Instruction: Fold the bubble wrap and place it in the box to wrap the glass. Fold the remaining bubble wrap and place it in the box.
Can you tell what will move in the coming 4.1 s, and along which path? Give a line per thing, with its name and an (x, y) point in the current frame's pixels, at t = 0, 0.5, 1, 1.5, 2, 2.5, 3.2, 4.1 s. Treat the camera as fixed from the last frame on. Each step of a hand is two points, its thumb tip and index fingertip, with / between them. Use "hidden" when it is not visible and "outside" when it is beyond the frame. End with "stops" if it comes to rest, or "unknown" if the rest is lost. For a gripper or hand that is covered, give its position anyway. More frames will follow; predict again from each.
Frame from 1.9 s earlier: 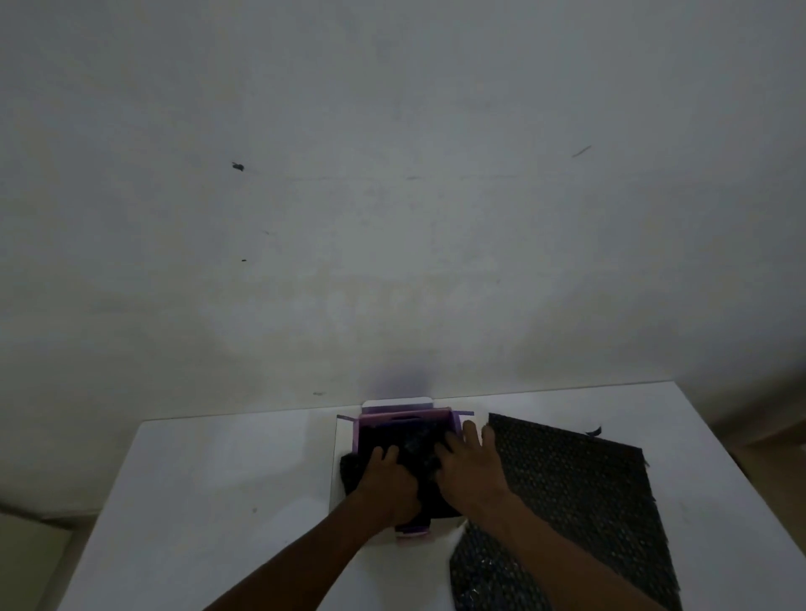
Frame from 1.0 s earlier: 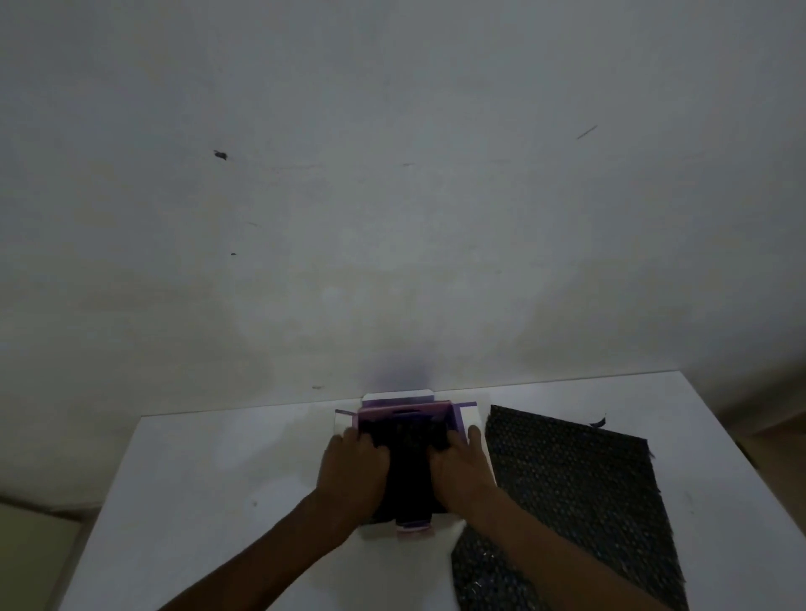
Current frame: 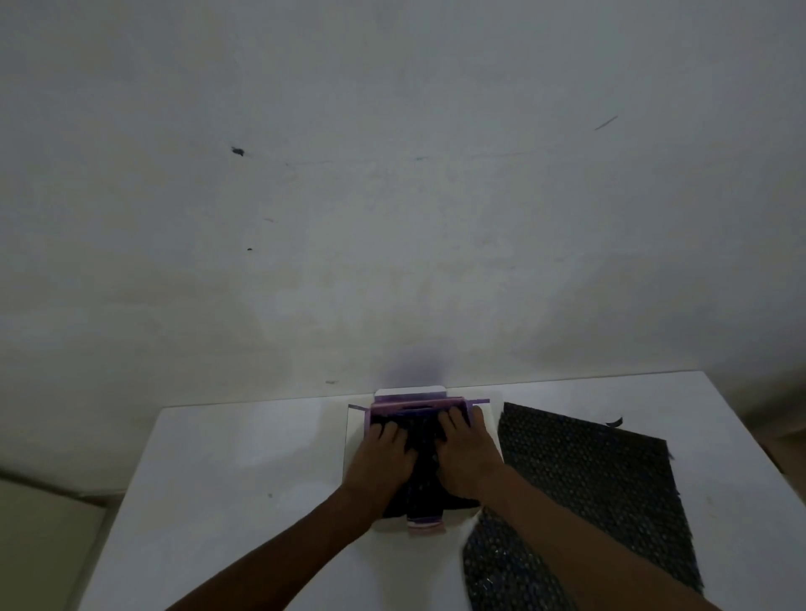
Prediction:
black bubble wrap sheet: (424, 464) (420, 468) (398, 451) (418, 462) stops
black bubble wrap sheet: (589, 504) (589, 504) (589, 504) (582, 559) (587, 500) (568, 480) (597, 562) (584, 395)
left hand: (396, 491)/(398, 470) (406, 426)/(412, 428) (458, 475)/(464, 459) outside (579, 561)/(590, 528) (534, 558)/(551, 530) outside/(587, 561) (551, 409)/(584, 392)
right hand: (444, 475)/(448, 459) (440, 459)/(440, 447) (507, 446)/(491, 436) outside (667, 541)/(664, 532) (644, 573)/(631, 519) (662, 540)/(662, 540) (678, 444)/(660, 399)

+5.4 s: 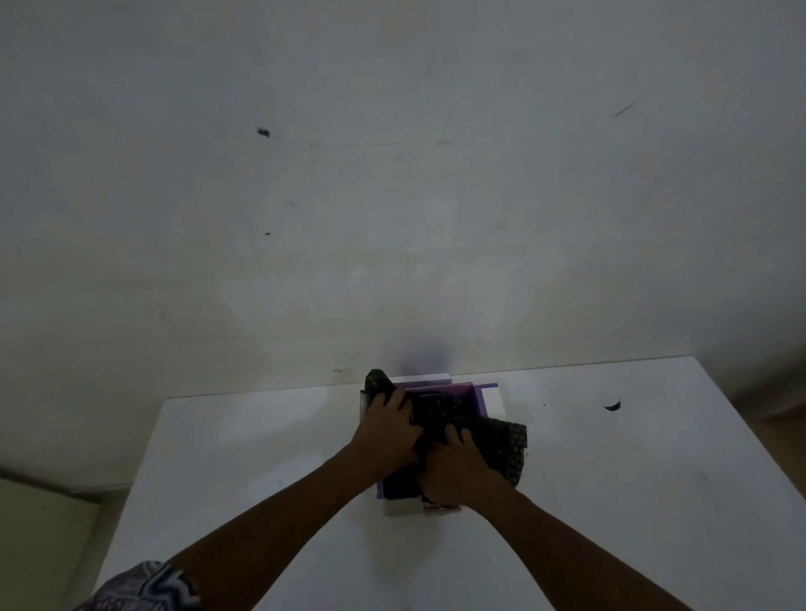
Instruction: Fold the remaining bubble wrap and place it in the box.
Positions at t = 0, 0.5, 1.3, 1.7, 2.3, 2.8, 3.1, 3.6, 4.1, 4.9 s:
black bubble wrap sheet: (441, 422) (443, 438) (434, 444) (437, 445) (434, 450) (429, 447) (424, 449) (431, 452) stops
left hand: (407, 458)/(403, 445) (402, 454)/(409, 427) (387, 448)/(391, 437) (394, 444)/(392, 428) (410, 449)/(404, 433) (425, 454)/(408, 403) (430, 476)/(412, 425) (421, 457)/(412, 423) (424, 491)/(409, 432) (441, 415)/(421, 388)
right hand: (421, 472)/(421, 450) (461, 475)/(467, 465) (473, 480)/(473, 470) (464, 472)/(473, 473) (443, 426)/(444, 416) (440, 430)/(441, 411) (433, 447)/(431, 428) (431, 439)/(427, 406) (469, 508)/(467, 450) (444, 437)/(474, 404)

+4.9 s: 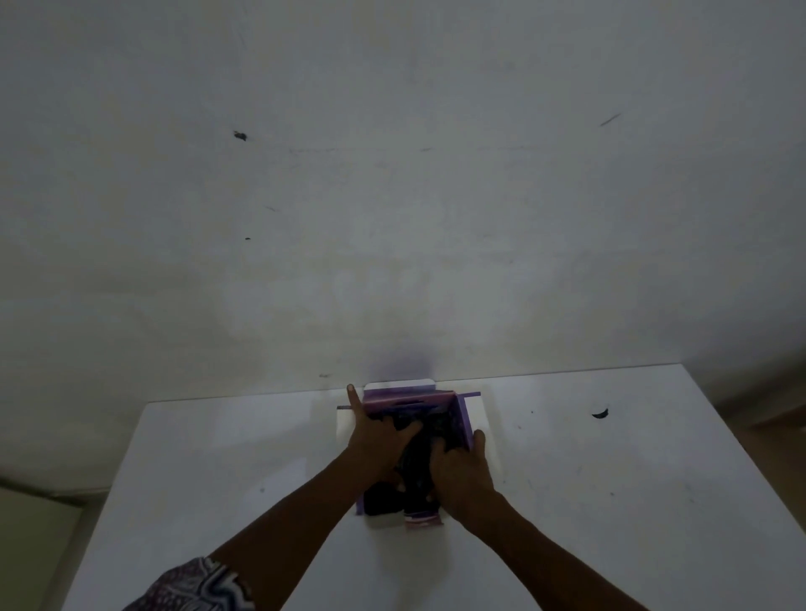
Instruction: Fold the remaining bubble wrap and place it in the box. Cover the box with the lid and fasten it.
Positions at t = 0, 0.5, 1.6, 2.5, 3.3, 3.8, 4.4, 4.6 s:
black bubble wrap sheet: (417, 459) (420, 464) (429, 507) (429, 507) (429, 507) hidden hidden hidden
cardboard box with purple interior: (413, 456) (413, 456) (413, 456) (419, 469) (418, 471) (421, 482) (417, 475) (416, 471)
left hand: (426, 423)/(407, 395) (393, 508)/(387, 455) (393, 600)/(386, 574) (390, 492)/(378, 459) (395, 441)/(355, 403) (370, 550)/(388, 521) (389, 577)/(398, 554) (384, 569)/(395, 549)
right hand: (429, 446)/(459, 412) (444, 473)/(439, 452) (483, 567)/(462, 555) (474, 505)/(465, 495) (457, 431)/(473, 393) (510, 525)/(472, 495) (485, 549)/(465, 520) (481, 546)/(483, 497)

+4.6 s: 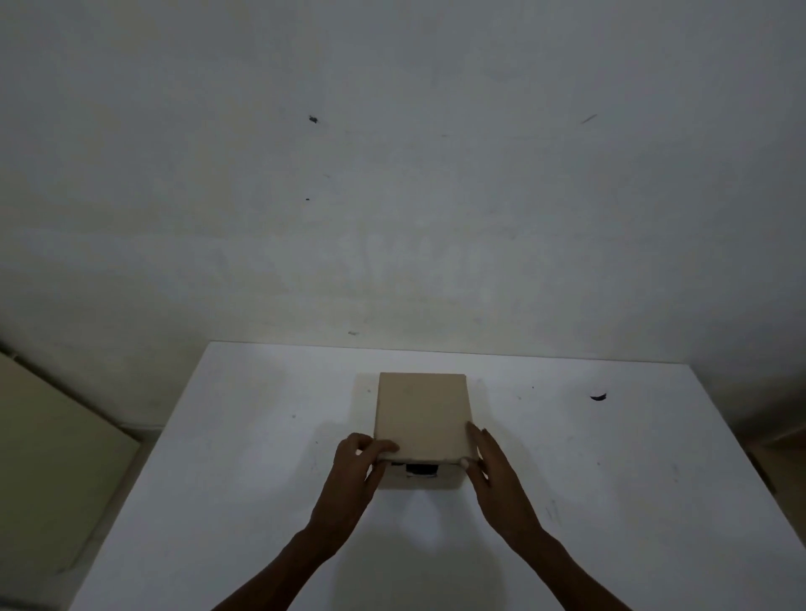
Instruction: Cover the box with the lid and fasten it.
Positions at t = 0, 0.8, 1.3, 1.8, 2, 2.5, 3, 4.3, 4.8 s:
cardboard box with purple interior: (423, 428) (423, 392) stops
left hand: (383, 463)/(394, 449) (392, 358)/(400, 344) (394, 355)/(402, 354) (400, 362)/(405, 354) stops
right hand: (465, 459)/(471, 424) (457, 366)/(460, 338) (438, 375)/(438, 359) (439, 375)/(441, 367) (440, 376)/(441, 366) (440, 376)/(438, 370) (441, 374)/(438, 369) (438, 384)/(435, 376) (438, 394)/(436, 371)

